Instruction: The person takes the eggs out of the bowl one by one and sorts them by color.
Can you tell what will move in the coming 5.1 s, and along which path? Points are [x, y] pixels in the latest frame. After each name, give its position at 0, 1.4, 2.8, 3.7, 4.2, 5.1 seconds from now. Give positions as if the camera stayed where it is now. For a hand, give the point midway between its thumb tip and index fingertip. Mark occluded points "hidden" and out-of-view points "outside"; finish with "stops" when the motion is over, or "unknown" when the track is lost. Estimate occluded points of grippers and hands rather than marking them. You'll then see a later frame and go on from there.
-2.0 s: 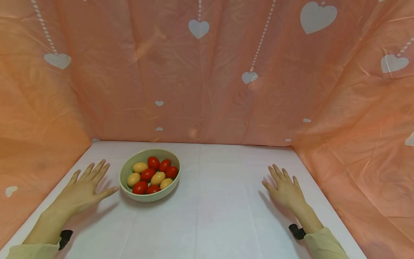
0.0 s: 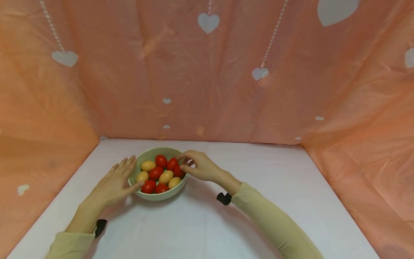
yellow egg: [166, 177] [164, 180] [176, 161] [214, 162] [212, 170] [211, 169]
right hand: [177, 164] [159, 183] [171, 159] [209, 159] [208, 164] [208, 163]

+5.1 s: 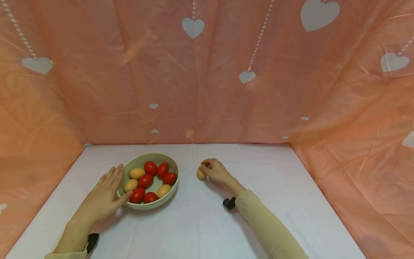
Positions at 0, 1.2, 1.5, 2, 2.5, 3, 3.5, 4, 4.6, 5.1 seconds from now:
yellow egg: [164, 191] [164, 191] [164, 191] [164, 191] [162, 192] [162, 193] [161, 193] [160, 190] [158, 185] [162, 175]
right hand: [198, 166] [185, 157] [170, 164] [156, 182] [157, 191] [156, 194] [156, 192] [155, 190] [150, 186] [155, 174]

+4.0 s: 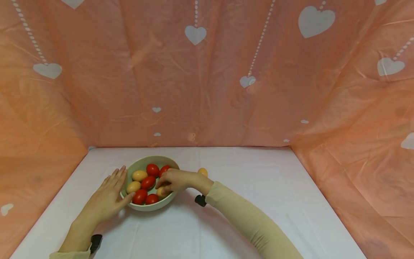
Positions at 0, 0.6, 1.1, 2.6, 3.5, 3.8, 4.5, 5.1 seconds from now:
yellow egg: [162, 191] [160, 187] [164, 177] [216, 164] [215, 175] stops
right hand: [157, 192] [153, 188] [157, 176] [212, 158] [210, 168] stops

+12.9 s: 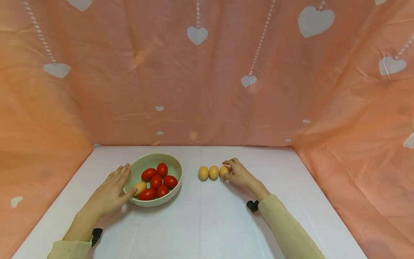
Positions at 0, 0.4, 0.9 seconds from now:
right hand: [220, 170] [208, 161] [174, 165]

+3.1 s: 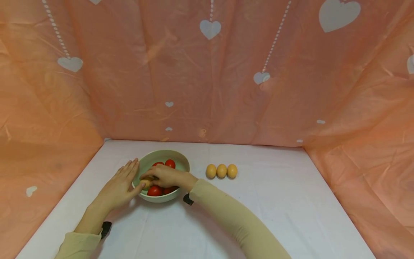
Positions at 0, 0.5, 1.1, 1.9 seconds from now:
yellow egg: [146, 184] [149, 179] [157, 170] [192, 157]
right hand: [142, 182] [145, 178] [153, 169] [187, 156]

